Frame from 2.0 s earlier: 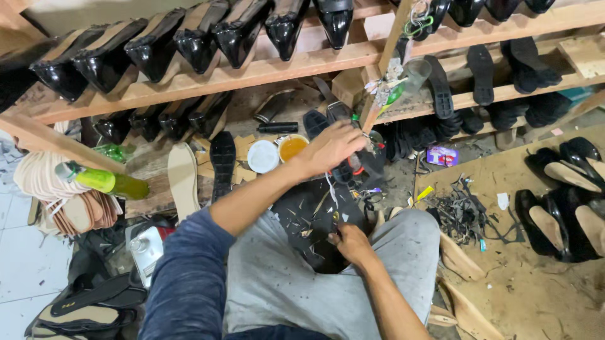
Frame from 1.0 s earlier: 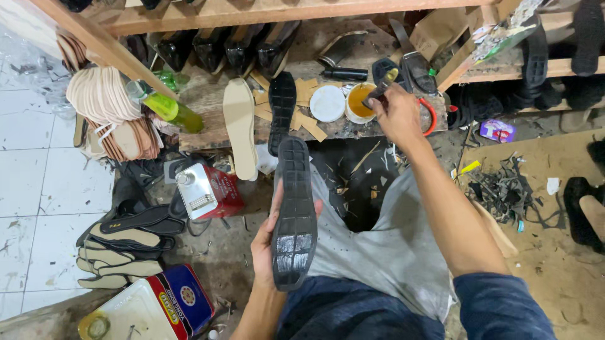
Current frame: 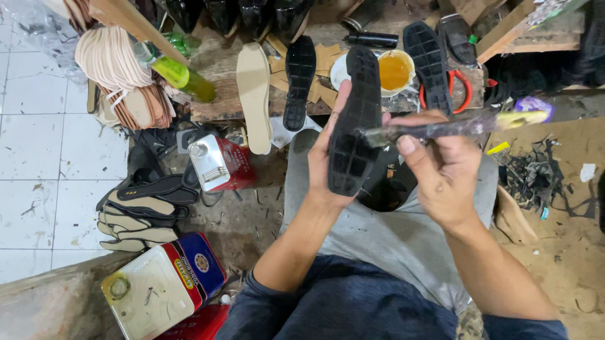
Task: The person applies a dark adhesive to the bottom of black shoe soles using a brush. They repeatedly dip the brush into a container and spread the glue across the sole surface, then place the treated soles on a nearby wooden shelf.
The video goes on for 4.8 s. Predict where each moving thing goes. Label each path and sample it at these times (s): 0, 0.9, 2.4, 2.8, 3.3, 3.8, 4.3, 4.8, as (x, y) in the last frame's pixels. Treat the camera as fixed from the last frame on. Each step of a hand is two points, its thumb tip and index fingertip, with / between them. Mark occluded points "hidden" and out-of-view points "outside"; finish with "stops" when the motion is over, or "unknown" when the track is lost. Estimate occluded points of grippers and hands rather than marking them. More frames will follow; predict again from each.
glue brush with yellow-tipped handle: (454, 127) (412, 186) (428, 246) (474, 164) (472, 84) (428, 64) (424, 59) (434, 118)
black rubber shoe sole: (356, 121) (366, 110) (366, 116) (382, 116) (354, 132) (305, 195) (306, 190) (360, 157)
left hand: (335, 118)/(349, 84) (340, 113)/(358, 76) (343, 116)/(369, 82) (342, 119)/(376, 90) (301, 121)/(347, 94) (289, 174)/(306, 157) (293, 178)/(310, 154) (335, 160)/(345, 117)
right hand: (404, 139)/(400, 129) (368, 173)/(366, 161) (394, 198)/(387, 190) (416, 162)/(413, 154) (475, 80)/(451, 81) (409, 75)/(417, 73) (417, 74)/(429, 77) (392, 131)/(392, 118)

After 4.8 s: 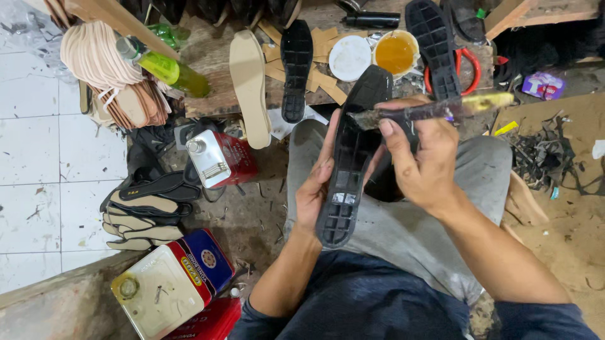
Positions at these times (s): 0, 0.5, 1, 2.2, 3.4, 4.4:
glue brush with yellow-tipped handle: (433, 110) (413, 169) (416, 165) (381, 262) (431, 40) (401, 203)
black rubber shoe sole: (354, 156) (358, 153) (359, 144) (362, 141) (332, 159) (371, 102)
left hand: (327, 161)/(337, 112) (286, 153)/(346, 108) (279, 141)/(349, 99) (275, 124)/(361, 102) (284, 154)/(329, 128) (294, 112)/(360, 74)
right hand: (388, 126)/(387, 112) (365, 173)/(363, 157) (380, 163)/(376, 151) (356, 226)/(350, 208) (412, 71)/(415, 69) (367, 184)/(360, 170)

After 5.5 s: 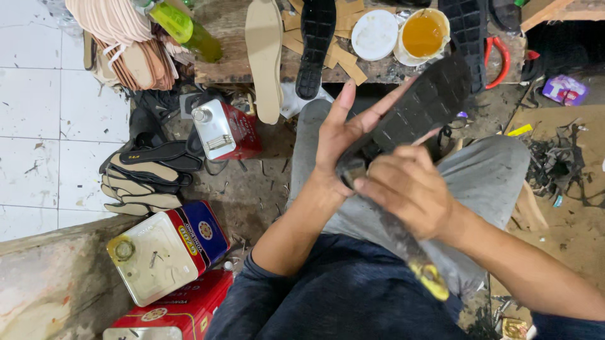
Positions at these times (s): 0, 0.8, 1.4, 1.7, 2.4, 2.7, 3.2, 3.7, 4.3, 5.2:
glue brush with yellow-tipped handle: (397, 234) (409, 267) (453, 210) (452, 208) (412, 274) (487, 225) (444, 169) (520, 162) (459, 187) (462, 185)
black rubber shoe sole: (406, 118) (402, 122) (421, 120) (424, 104) (410, 86) (415, 95) (419, 119) (383, 91) outside hidden
left hand: (342, 81)/(417, 88) (339, 80)/(416, 88) (345, 77)/(428, 84) (335, 83)/(419, 75) (325, 82)/(400, 52) (324, 87)/(409, 65) (327, 94)/(409, 83) (318, 51)/(376, 56) outside (327, 32)/(315, 7)
right hand: (375, 203)/(365, 183) (391, 208)/(388, 199) (415, 181)/(418, 168) (415, 193)/(422, 175) (390, 231)/(386, 215) (412, 192)/(423, 172) (446, 137)/(442, 113) (479, 169)/(471, 154) (442, 182)/(441, 172) (443, 185)/(441, 176)

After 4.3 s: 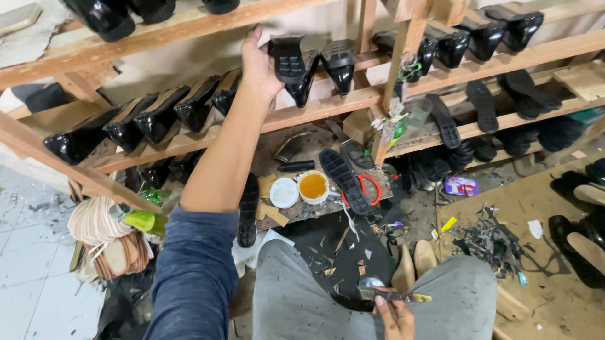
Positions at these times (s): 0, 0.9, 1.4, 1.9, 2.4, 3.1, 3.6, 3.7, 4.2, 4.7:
glue brush with yellow-tipped handle: (394, 295) (396, 292) (386, 197) (368, 179) (420, 208) (380, 178) (324, 179) (323, 180) (329, 182) (305, 251)
black rubber shoe sole: (344, 180) (344, 180) (344, 180) (339, 174) (330, 218) (284, 296) (264, 289) (266, 291) (259, 269) (271, 225)
left hand: (257, 19)/(286, 25) (244, 206)/(234, 194) (328, 277)/(327, 256) (307, 310)/(305, 294) (320, 274)/(344, 263) (270, 276)/(289, 259) (244, 287)/(267, 261) (244, 286)/(268, 262) (241, 265)/(255, 240) (251, 231)/(262, 204)
right hand: (378, 294)/(375, 285) (381, 297)/(378, 288) (367, 211)/(394, 185) (350, 197)/(383, 168) (374, 242)/(424, 183) (358, 181)/(358, 178) (320, 190)/(328, 187) (318, 190)/(328, 187) (322, 196)/(336, 195) (284, 252)/(279, 237)

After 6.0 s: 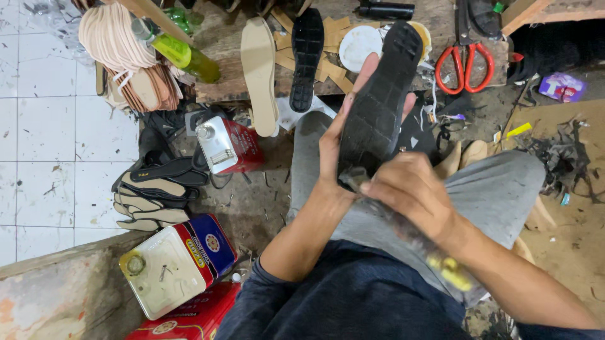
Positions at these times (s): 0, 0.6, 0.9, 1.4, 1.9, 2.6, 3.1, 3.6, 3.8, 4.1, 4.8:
glue brush with yellow-tipped handle: (406, 231) (396, 240) (401, 251) (527, 71) (433, 112) (439, 31) (443, 85) (434, 157) (440, 146) (419, 167) (418, 222)
black rubber shoe sole: (380, 106) (377, 109) (378, 105) (388, 108) (295, 107) (310, 166) (354, 157) (355, 152) (362, 151) (358, 145) (360, 154)
left hand: (348, 95)/(372, 64) (344, 96)/(369, 68) (342, 93)/(369, 65) (344, 107)/(381, 83) (275, 111)/(286, 59) (289, 154)/(303, 125) (341, 156)/(348, 105) (298, 140)/(355, 105) (304, 137)/(362, 104) (298, 133)/(356, 95) (294, 126)/(365, 119)
right hand: (373, 216)/(366, 185) (377, 208)/(373, 193) (385, 211)/(379, 198) (542, 99)/(530, 89) (428, 111)/(412, 110) (425, 53)/(433, 51) (401, 106)/(398, 96) (384, 156)/(381, 138) (390, 141)/(390, 127) (382, 156)/(385, 141) (381, 197)/(382, 175)

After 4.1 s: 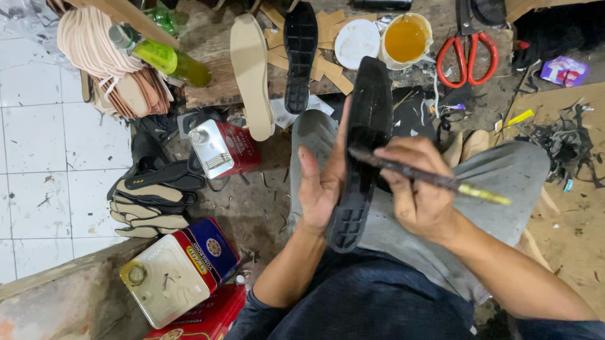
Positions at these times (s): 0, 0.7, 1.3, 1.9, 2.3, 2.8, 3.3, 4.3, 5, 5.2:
glue brush with yellow-tipped handle: (427, 177) (429, 236) (502, 171) (438, 28) (441, 31) (454, 133) (430, 181) (412, 268) (461, 239) (429, 228)
black rubber shoe sole: (361, 155) (363, 161) (365, 169) (332, 184) (332, 158) (368, 125) (382, 119) (387, 128) (388, 130) (396, 118)
left hand: (297, 147)/(357, 99) (291, 136)/(366, 123) (286, 137)/(372, 127) (308, 181)/(332, 155) (291, 162)/(329, 132) (309, 138)/(366, 102) (312, 145)/(376, 105) (318, 120)/(390, 107) (302, 117)/(387, 117) (305, 117)/(388, 107)
right hand: (387, 164)/(390, 150) (388, 210)/(389, 187) (449, 142)/(453, 130) (425, 48)/(440, 50) (422, 64)/(432, 62) (403, 142)/(397, 131) (387, 175)/(386, 159) (382, 235)/(363, 219) (404, 199)/(407, 189) (392, 193)/(396, 181)

